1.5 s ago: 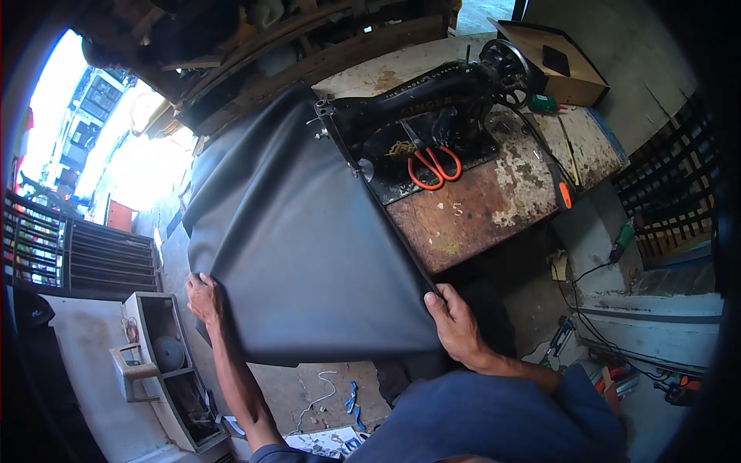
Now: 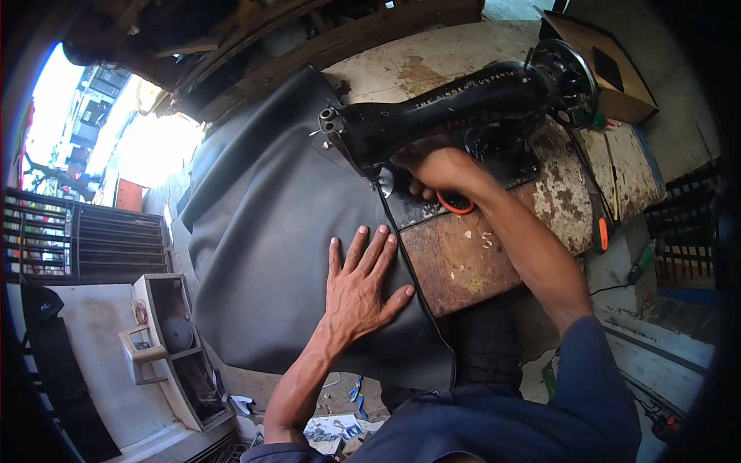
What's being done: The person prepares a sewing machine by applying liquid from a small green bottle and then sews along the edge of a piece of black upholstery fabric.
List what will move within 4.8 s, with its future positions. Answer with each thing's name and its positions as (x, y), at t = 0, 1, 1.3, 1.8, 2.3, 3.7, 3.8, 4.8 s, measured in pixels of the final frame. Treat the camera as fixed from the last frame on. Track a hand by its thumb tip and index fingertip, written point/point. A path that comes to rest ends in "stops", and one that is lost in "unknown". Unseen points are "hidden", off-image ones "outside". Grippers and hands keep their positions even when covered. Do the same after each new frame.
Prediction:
black upholstery fabric with white backing: (301, 237) (291, 217) (294, 213) (294, 204) (295, 191) (291, 251) (292, 253) (293, 236)
left hand: (406, 290)/(390, 237) (406, 283)/(390, 228) (400, 268)/(385, 216) (390, 252)/(381, 210) (386, 244)/(375, 218) (399, 268)/(384, 231) (400, 269)/(385, 231) (396, 295)/(399, 252)
right hand: (395, 166)/(398, 168) (334, 114)/(345, 107) (332, 104)/(343, 99) (325, 93)/(337, 89) (320, 86)/(335, 78) (436, 324)/(437, 317) (439, 322)/(438, 318) (413, 344)/(424, 332)

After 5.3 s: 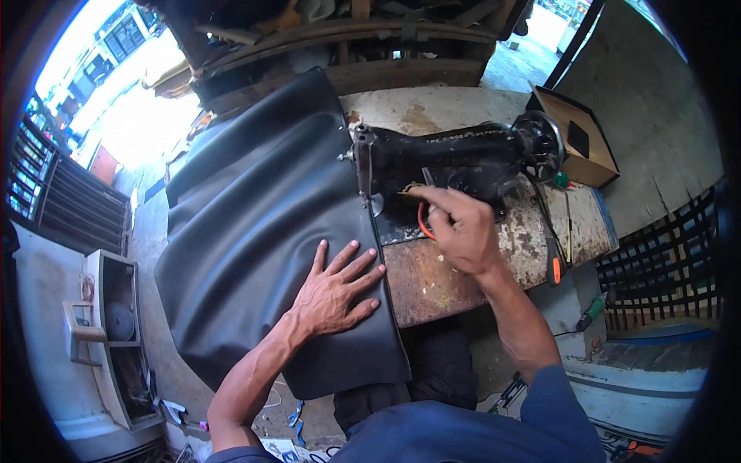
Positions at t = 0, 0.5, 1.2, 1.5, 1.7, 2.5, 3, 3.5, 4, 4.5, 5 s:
black upholstery fabric with white backing: (278, 237) (279, 237) (292, 220) (287, 222) (286, 216) (285, 207) (283, 199) (275, 212) (268, 228) (273, 223) (276, 213)
left hand: (375, 304)/(381, 267) (377, 305)/(383, 266) (383, 304)/(391, 263) (373, 308)/(381, 267) (369, 300)/(378, 259) (360, 270)/(370, 231) (359, 256)/(371, 224) (357, 236)/(374, 210) (364, 261)/(368, 225) (363, 281)/(377, 249) (367, 309)/(388, 282)
right hand: (435, 207)/(417, 187) (406, 252)/(380, 245) (377, 164)/(364, 160) (348, 161)/(351, 158) (342, 144)/(356, 151) (336, 126)/(342, 129) (337, 112)/(341, 116) (386, 233)/(395, 236) (379, 278)/(381, 292) (381, 315)/(402, 326) (361, 160)/(365, 163)

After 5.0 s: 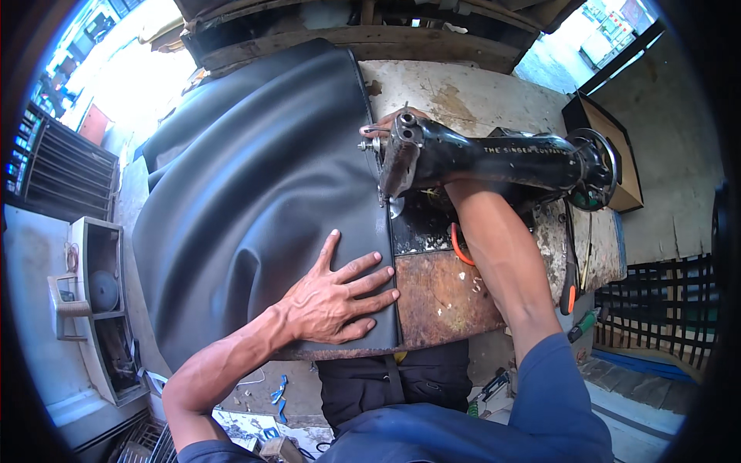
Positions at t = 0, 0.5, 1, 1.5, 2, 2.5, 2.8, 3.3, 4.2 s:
black upholstery fabric with white backing: (269, 203) (271, 189) (279, 173) (275, 165) (272, 161) (271, 159) (278, 159) (267, 162) (267, 161)
left hand: (369, 321)/(395, 293) (367, 307)/(393, 279) (366, 281)/(392, 252) (360, 260)/(386, 229) (360, 253)/(384, 228) (353, 281)/(380, 258) (356, 266)/(385, 246) (338, 251)/(374, 241) (341, 261)/(382, 240)
right hand: (378, 145)/(383, 149) (363, 118)/(372, 124) (362, 98)/(369, 101) (357, 88)/(363, 92) (348, 83)/(357, 85) (338, 80)/(345, 87) (352, 81)/(359, 81) (410, 255)/(394, 240) (417, 257)/(390, 242)

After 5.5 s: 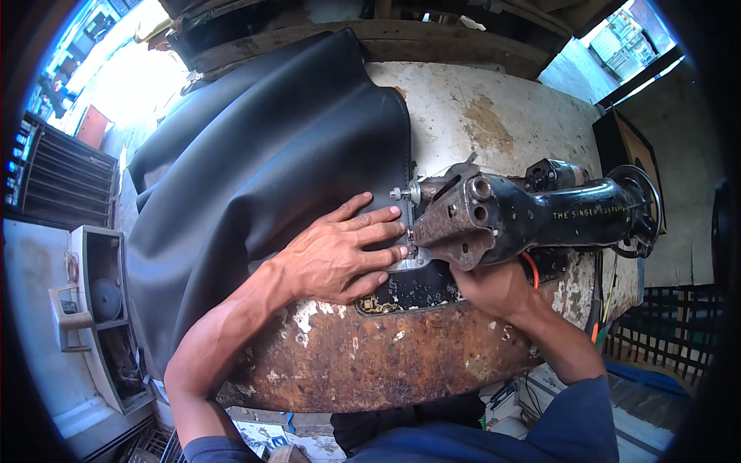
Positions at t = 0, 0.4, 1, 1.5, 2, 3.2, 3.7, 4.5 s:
black upholstery fabric with white backing: (266, 174) (259, 168) (259, 174) (250, 169) (251, 158) (212, 275) (271, 353) (234, 436)
orange-handled scissors: (529, 266) (529, 266) (529, 266) (529, 266) (522, 277) (364, 433) (399, 437) (489, 365)
left hand: (382, 275)/(401, 252) (379, 264)/(397, 243) (380, 278)/(402, 256) (375, 230)/(384, 214) (364, 179)/(373, 174) (318, 363)/(309, 350) (362, 424)/(348, 409) outside
right hand: (448, 263)/(432, 225) (450, 159)/(428, 170) (438, 152)/(419, 168) (446, 154)/(418, 189) (494, 280)/(508, 256) (361, 423)/(337, 386) (376, 439)/(367, 410) (582, 250)/(580, 242)

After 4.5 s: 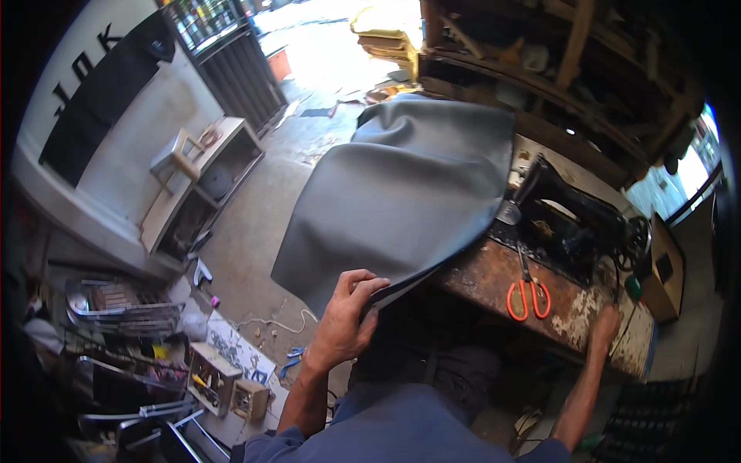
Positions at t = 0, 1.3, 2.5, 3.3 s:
black upholstery fabric with white backing: (399, 203) (186, 118) (214, 214) (220, 226)
left hand: (375, 306)/(385, 285) (150, 247)/(136, 226) (173, 227)/(173, 228) (191, 208)/(192, 210)
right hand: (607, 312)/(607, 308) (118, 219)/(130, 223) (263, 270)/(266, 276) (254, 338)/(255, 341)

